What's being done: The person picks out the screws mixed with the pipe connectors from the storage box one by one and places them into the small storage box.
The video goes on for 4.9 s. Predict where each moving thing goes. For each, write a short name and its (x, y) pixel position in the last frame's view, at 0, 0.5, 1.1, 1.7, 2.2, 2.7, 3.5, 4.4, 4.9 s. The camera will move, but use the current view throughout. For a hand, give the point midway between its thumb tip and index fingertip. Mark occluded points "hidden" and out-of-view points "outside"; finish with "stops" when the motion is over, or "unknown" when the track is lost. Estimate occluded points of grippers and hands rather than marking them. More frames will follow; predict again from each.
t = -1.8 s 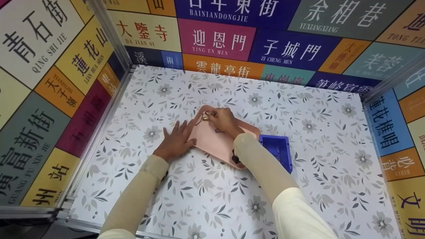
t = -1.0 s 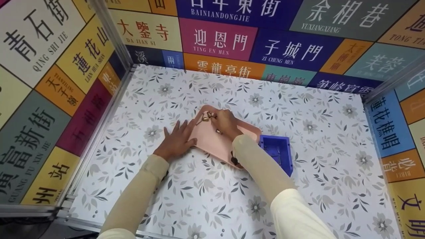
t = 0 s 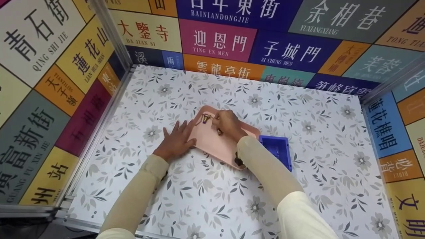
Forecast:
thin dark metal screw: (213, 118) (218, 117) (236, 116) (266, 127) (272, 136) (273, 142) (273, 143) hidden hidden
right hand: (219, 118) (224, 116) (243, 114) (270, 126) (278, 137) (280, 143) (280, 143) (263, 139) (241, 132)

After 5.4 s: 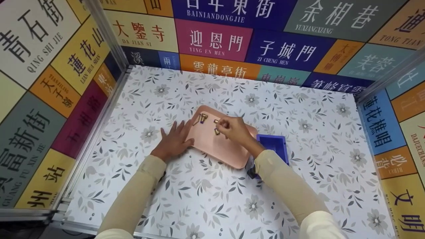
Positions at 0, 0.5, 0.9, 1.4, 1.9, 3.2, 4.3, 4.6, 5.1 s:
thin dark metal screw: (196, 122) (196, 122) (196, 122) (196, 122) (196, 126) (199, 123) (248, 125) (266, 131) (270, 142)
right hand: (221, 124) (208, 120) (204, 118) (203, 120) (204, 121) (207, 121) (251, 123) (269, 130) (278, 142)

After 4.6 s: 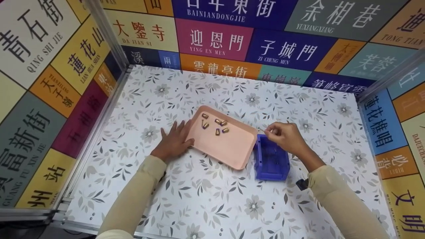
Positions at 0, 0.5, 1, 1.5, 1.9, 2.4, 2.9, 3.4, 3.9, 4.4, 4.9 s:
thin dark metal screw: (267, 131) (271, 142) (271, 146) (271, 146) (269, 148) hidden hidden hidden hidden hidden hidden
right hand: (270, 130) (279, 142) (279, 147) (278, 147) (278, 147) (273, 144) (252, 136) (235, 128) (222, 122) (211, 122) (206, 120)

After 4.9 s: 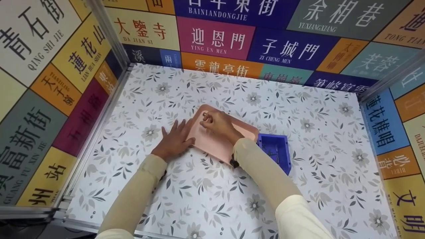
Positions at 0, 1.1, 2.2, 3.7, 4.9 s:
thin dark metal screw: hidden (203, 122) (203, 121) (247, 119) hidden
right hand: (207, 119) (208, 119) (213, 121) (253, 116) unknown

